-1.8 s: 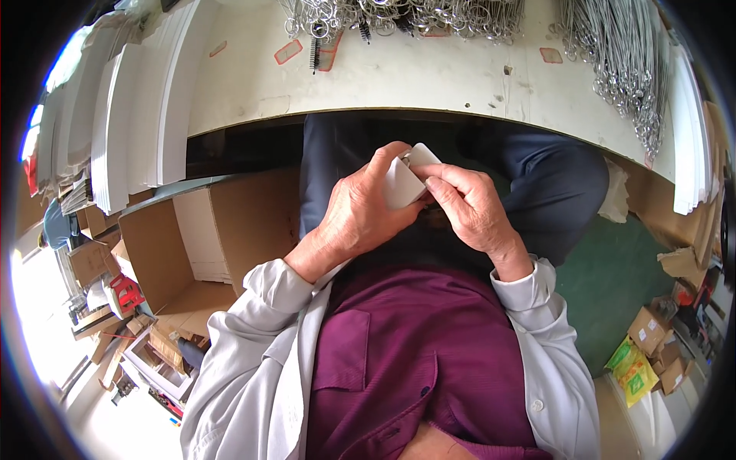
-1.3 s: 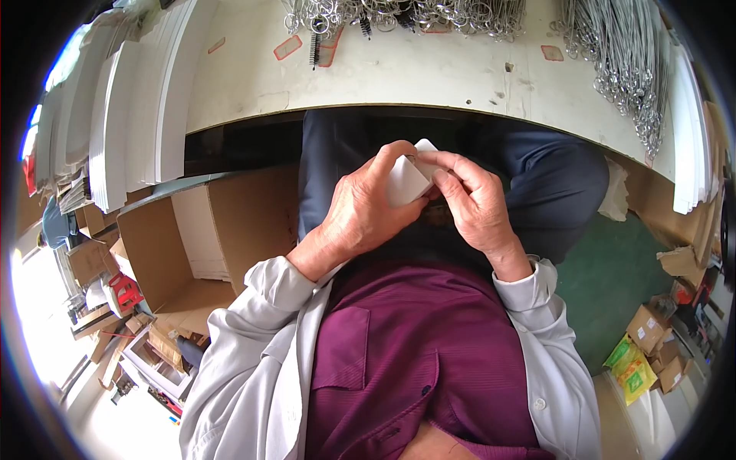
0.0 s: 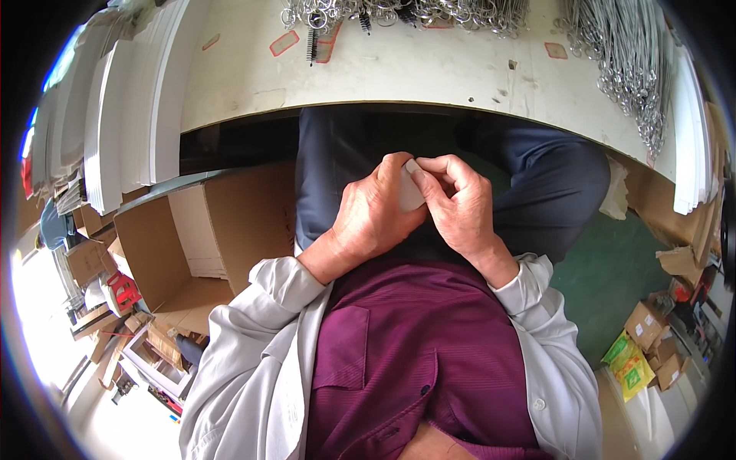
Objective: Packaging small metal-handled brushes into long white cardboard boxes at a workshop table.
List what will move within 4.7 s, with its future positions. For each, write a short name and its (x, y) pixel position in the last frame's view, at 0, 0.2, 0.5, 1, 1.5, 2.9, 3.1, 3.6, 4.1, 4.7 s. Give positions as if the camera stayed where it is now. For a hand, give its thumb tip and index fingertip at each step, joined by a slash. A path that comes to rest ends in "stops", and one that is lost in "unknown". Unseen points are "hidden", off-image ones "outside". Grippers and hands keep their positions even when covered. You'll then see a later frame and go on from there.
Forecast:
long white cardboard box: (411, 190) (411, 191) (416, 191) (417, 192) (415, 194) (400, 190) (366, 214) (223, 186) (112, 139) (104, 126)
right hand: (415, 172)/(417, 170) (418, 170)/(420, 168) (428, 167)/(428, 171) (430, 165)/(430, 172) (429, 168)/(429, 175) (412, 184)/(410, 155) (432, 167)/(427, 143) (466, 90)/(465, 80) (472, 77)/(470, 71) (469, 77)/(470, 73)

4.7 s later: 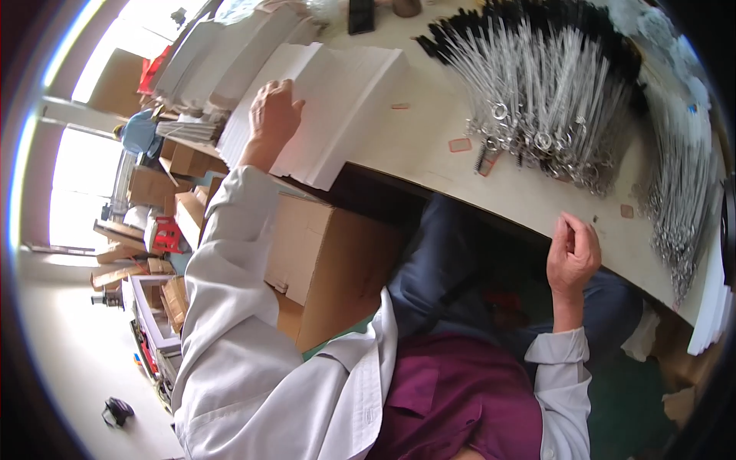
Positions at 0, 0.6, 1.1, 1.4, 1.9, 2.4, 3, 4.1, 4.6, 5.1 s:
long white cardboard box: (282, 106) (335, 113) stops
long white cardboard box: hidden (724, 271) (724, 271) (724, 271) (724, 272) (722, 290) (533, 225) (488, 263) (481, 265) (467, 264)
left hand: (298, 98)/(286, 86) (415, 129)/(414, 121) (409, 127)/(408, 125) (409, 128)/(408, 126) (411, 129)/(411, 127) (416, 129)/(416, 126) (526, 307)/(556, 285) (498, 287)/(528, 256) (494, 280)/(516, 248) (493, 277)/(511, 250)
right hand: (562, 217)/(564, 214) (644, 275)/(651, 271) (691, 329)/(708, 324) (691, 328)/(706, 322) (693, 329)/(707, 320) (696, 320)/(706, 321) (571, 309)/(593, 278) (535, 307)/(545, 280) (531, 295)/(551, 274) (514, 293)/(532, 273)

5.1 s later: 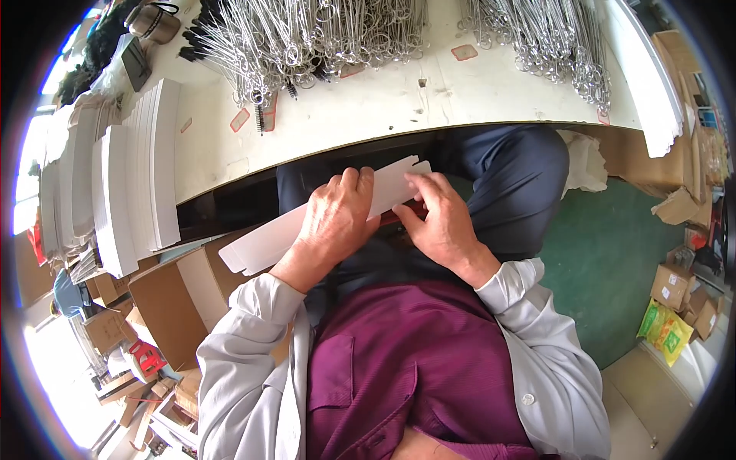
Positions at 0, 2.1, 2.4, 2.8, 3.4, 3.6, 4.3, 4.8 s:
long white cardboard box: (333, 215) (330, 221) (333, 220) (336, 227) (344, 221) (344, 219) (324, 217) (323, 121)
left hand: (370, 209)/(367, 173) (368, 226)/(369, 185) (372, 220)/(370, 183) (376, 228)/(374, 192) (368, 232)/(363, 192) (370, 236)/(366, 191) (334, 240)/(316, 185) (314, 151)/(294, 109)
right hand: (402, 210)/(409, 180) (409, 189)/(403, 198) (406, 213)/(399, 172) (398, 225)/(385, 186) (389, 233)/(382, 183) (391, 234)/(384, 185) (390, 223)/(376, 168) (408, 124)/(378, 81)

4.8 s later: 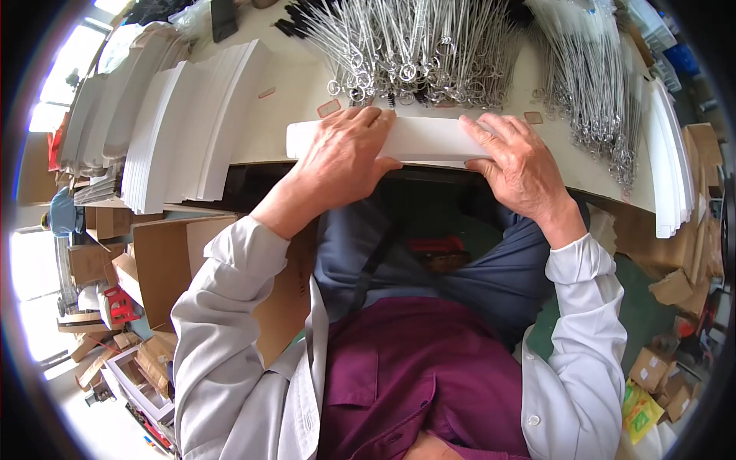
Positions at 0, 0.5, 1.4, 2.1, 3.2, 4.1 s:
long white cardboard box: (408, 138) (439, 141) (444, 152) (445, 167) (401, 237) (418, 224)
left hand: (392, 161)/(387, 118) (429, 159)/(423, 119) (389, 175)/(407, 133) (361, 183)/(376, 144) (418, 260)/(416, 214) (425, 244)/(410, 214)
right hand: (476, 165)/(466, 121) (495, 160)/(491, 124) (475, 175)/(481, 129) (509, 184)/(527, 142) (466, 224)/(458, 206) (468, 218)/(480, 194)

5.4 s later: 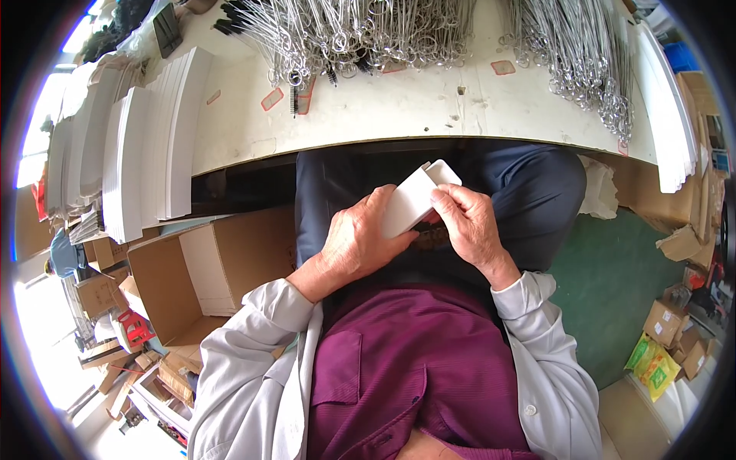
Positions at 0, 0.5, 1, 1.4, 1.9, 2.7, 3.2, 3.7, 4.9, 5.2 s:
right hand: (432, 193)/(428, 196) (430, 191)/(435, 181) (427, 193)/(427, 200) (430, 194)/(430, 206) (417, 204)/(430, 166) (404, 208)/(406, 183) (403, 207)/(406, 202) (402, 202)/(404, 203) (403, 211)/(402, 199) (395, 222)/(398, 186)

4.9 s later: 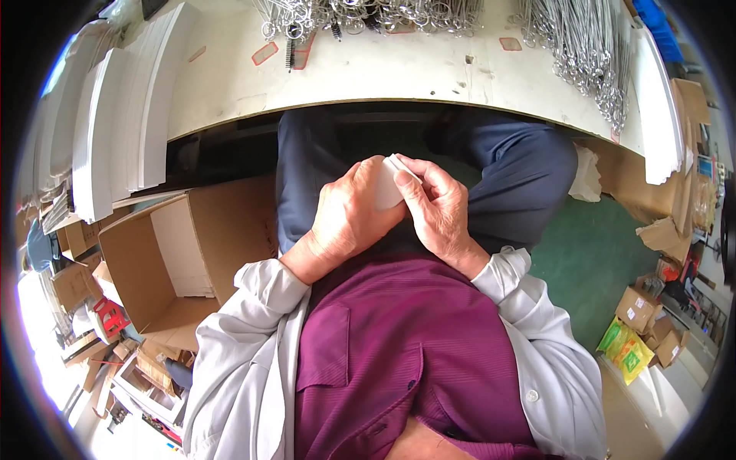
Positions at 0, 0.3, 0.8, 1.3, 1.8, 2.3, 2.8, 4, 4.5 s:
long white cardboard box: (390, 187) (387, 181) (381, 176) (236, 154) (207, 97) stops
left hand: (403, 196)/(385, 162) (399, 193)/(382, 159) (397, 191)/(379, 149) (267, 123)/(228, 106) outside/(246, 12) outside/(290, 11) (304, 4)/(292, 13) unknown
right hand: (399, 176)/(397, 164) (390, 187)/(395, 150) (391, 176)/(389, 145) (424, 103)/(425, 92) (436, 82)/(435, 75) (434, 83)/(436, 76) (435, 84)/(437, 77) (284, 31)/outside outside

